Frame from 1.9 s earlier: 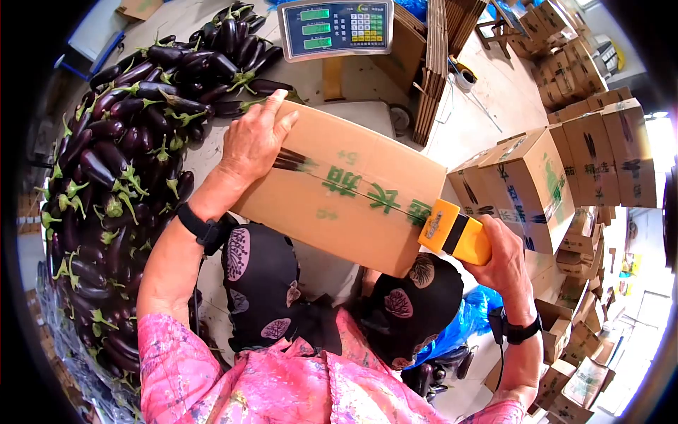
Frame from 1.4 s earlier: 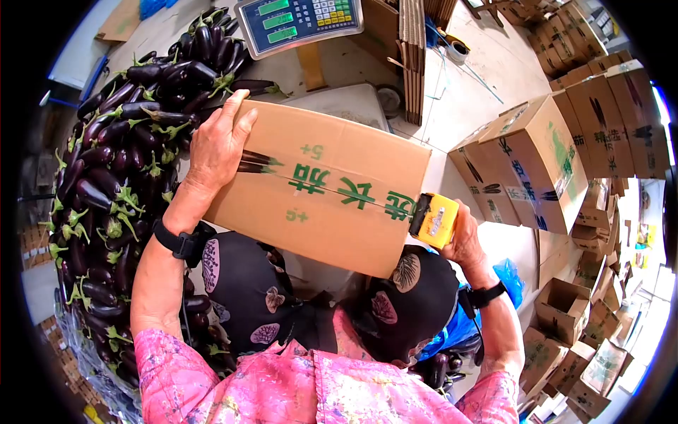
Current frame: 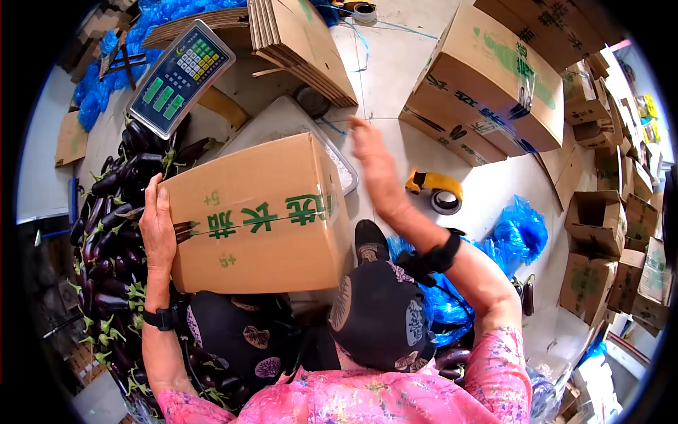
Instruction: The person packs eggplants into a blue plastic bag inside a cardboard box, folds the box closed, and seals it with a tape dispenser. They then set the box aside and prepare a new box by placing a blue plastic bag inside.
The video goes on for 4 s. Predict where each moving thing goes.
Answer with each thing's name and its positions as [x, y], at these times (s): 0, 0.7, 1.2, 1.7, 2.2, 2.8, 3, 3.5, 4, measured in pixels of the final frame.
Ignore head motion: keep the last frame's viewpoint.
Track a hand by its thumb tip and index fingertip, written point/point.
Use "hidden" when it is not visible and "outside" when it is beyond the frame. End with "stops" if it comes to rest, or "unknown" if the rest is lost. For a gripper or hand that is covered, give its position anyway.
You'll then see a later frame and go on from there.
cardboard box with green print: [257, 215] [232, 218] [205, 249] [220, 234] [244, 205] [289, 209] [292, 232] [284, 219] [284, 219]
blue plastic bag: [443, 297] [443, 297] [443, 297] [443, 297] [443, 297] [443, 297] [448, 291] [454, 284] [463, 296]
left hand: [160, 189]/[159, 173] [137, 195]/[143, 185] [125, 223]/[136, 207] [166, 243]/[166, 204] [178, 234]/[192, 212] [236, 213]/[256, 213] [215, 226]/[238, 223] [187, 240]/[191, 233] [164, 234]/[170, 200]
right hand: [356, 137]/[352, 121] [315, 147]/[322, 155] [216, 101]/[216, 97] [243, 328]/[236, 319] [284, 154]/[289, 160] [305, 192]/[317, 191] [364, 176]/[371, 170] [478, 291]/[486, 278] [502, 306]/[498, 305]

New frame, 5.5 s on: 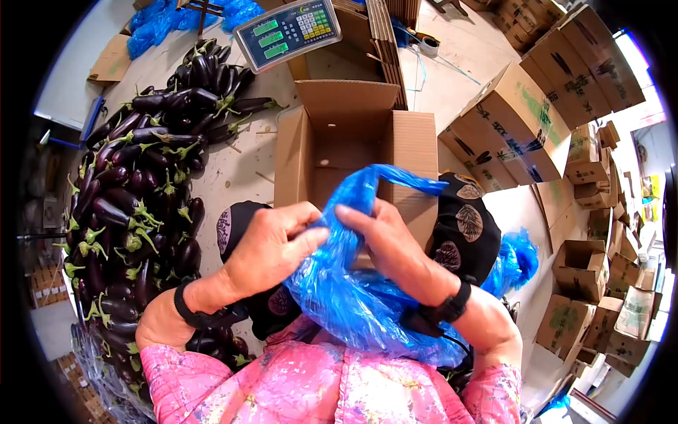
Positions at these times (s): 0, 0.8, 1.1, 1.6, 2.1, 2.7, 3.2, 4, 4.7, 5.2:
blue plastic bag: [350, 276] [403, 209] [431, 202] [397, 205] [385, 204] [380, 179] [373, 127] [364, 158] [364, 158] [358, 162]
left hand: [324, 235]/[322, 233] [274, 135]/[263, 142] [322, 120]/[319, 109] [389, 155]/[393, 157] [356, 138]/[361, 138] [304, 111]/[312, 111] [240, 118]/[245, 118] [229, 145]/[231, 140] [236, 151]/[238, 147] [236, 156]/[239, 151]
right hand: [341, 209]/[333, 212] [427, 247]/[419, 234] [430, 225]/[429, 202] [374, 232]/[370, 206] [343, 285]/[328, 268] [379, 215]/[398, 165] [485, 154]/[472, 114] [456, 218]/[437, 204] [387, 170]/[400, 147] [415, 131]/[424, 131]

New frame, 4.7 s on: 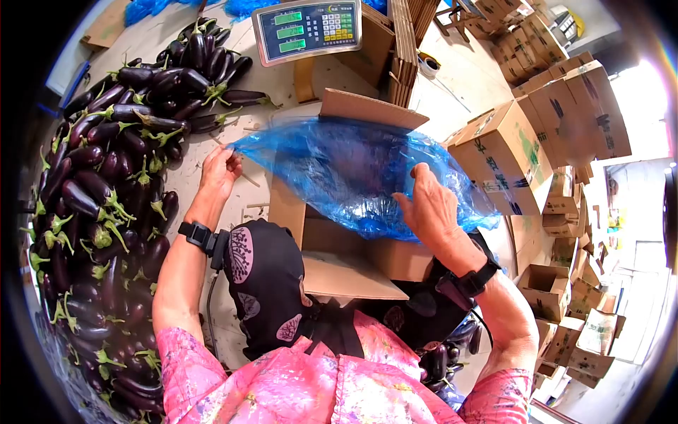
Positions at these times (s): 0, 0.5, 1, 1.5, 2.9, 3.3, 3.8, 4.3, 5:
cardboard box with green print: [352, 201] [352, 201] [352, 201] [352, 201] [352, 201] [352, 201] [352, 201] [352, 201] [371, 186]
blue plastic bag: [360, 175] [353, 176] [363, 168] [357, 219] [339, 193] [353, 187] [354, 175] [358, 169] [373, 185]
left hand: [229, 148]/[232, 145] [228, 154]/[231, 149] [226, 151]/[228, 148] [219, 148]/[223, 144] [243, 101]/[249, 101] [245, 128]/[256, 138] [257, 139]/[262, 134] [273, 84]/[274, 88] [294, 148]/[300, 143]
right hand: [399, 197]/[416, 177] [432, 163]/[439, 164] [439, 214]/[442, 211] [358, 352]/[350, 341] [414, 153]/[421, 128] [383, 139]/[362, 115] [445, 107]/[443, 109] [419, 74]/[415, 78] [459, 160]/[459, 150]

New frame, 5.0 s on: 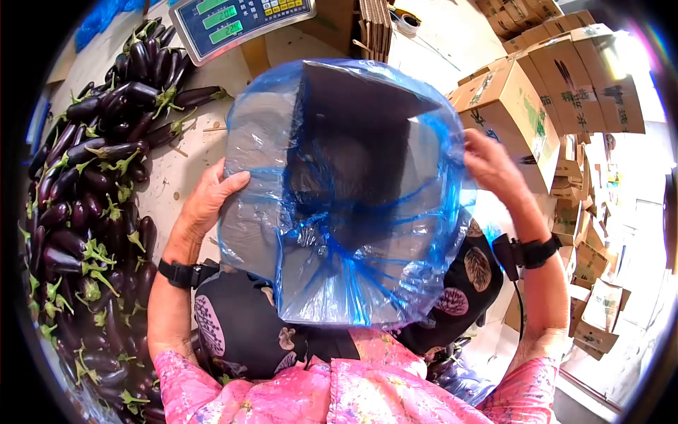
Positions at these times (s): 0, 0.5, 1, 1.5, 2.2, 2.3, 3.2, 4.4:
cardboard box with green print: [344, 196] [321, 208] [316, 215] [287, 210] stops
blue plastic bag: [344, 201] [318, 220] [306, 227] [277, 193] stops
large purple eggplant: hidden hidden hidden hidden [159, 366] [158, 365] [236, 361] hidden
eggplant with long curved stem: hidden hidden hidden [100, 358] [100, 358] [100, 358] [100, 358] [120, 384]
left hand: [240, 169]/[251, 153] [231, 222]/[246, 207] [245, 214]/[260, 203] [223, 290]/[226, 285] [162, 355]/[149, 365] [163, 359]/[153, 369] [128, 418]/[122, 335] [132, 406]/[127, 393]
right hand: [456, 149]/[455, 133] [387, 165]/[389, 151] [365, 207]/[372, 200] [320, 207]/[318, 200] [314, 219]/[316, 214] [314, 220]/[317, 215] [100, 304]/[131, 238] [286, 217]/[297, 207]

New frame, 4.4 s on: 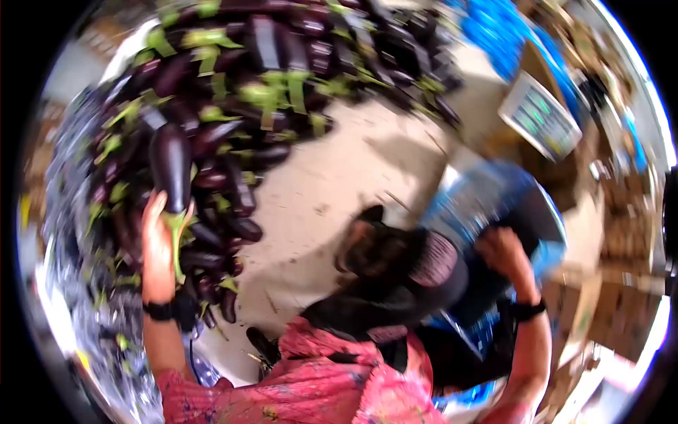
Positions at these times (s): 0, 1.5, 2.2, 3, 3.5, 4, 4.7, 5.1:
eggplant with long curved stem: [171, 167] [293, 296] [293, 296] [293, 296] [293, 296] [293, 296] [293, 296] [295, 269]
thick eggplant with pale scars: hidden [163, 139] [286, 167] [353, 188] [351, 201] [333, 200] [260, 343] [260, 344]
left hand: [160, 195]/[168, 181] [185, 150]/[154, 153] [253, 169]/[307, 174] [318, 222]/[366, 204] [306, 196]/[367, 208] [307, 173]/[352, 181] [268, 352]/[261, 349] [285, 258]/[281, 258]
right hand: [480, 247]/[486, 248] [446, 263]/[454, 258] [477, 251]/[482, 244] [482, 265]/[483, 252] [475, 268]/[477, 255] [470, 271]/[469, 256] [472, 281]/[471, 269] [469, 285]/[470, 275]

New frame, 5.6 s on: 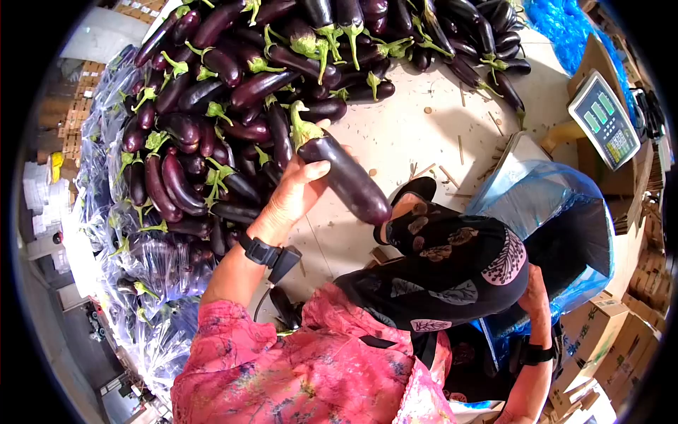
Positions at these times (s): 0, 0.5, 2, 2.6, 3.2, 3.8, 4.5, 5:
eggplant with long curved stem: [344, 178] [353, 176] [282, 257] [253, 244] [268, 232] [288, 227] [318, 222] [355, 205]
left hand: [324, 164]/[331, 126] [325, 151]/[359, 110] [301, 264]/[292, 242] [248, 246]/[271, 219] [279, 242]/[278, 207] [292, 229]/[302, 222] [308, 207]/[311, 199] [340, 187]/[349, 201]
right hand: [503, 272]/[506, 265] [511, 267]/[513, 263] [510, 277]/[511, 264] [515, 275]/[519, 257] [508, 276]/[509, 266] [503, 278]/[503, 269] [496, 274]/[501, 263] [498, 285]/[503, 273]

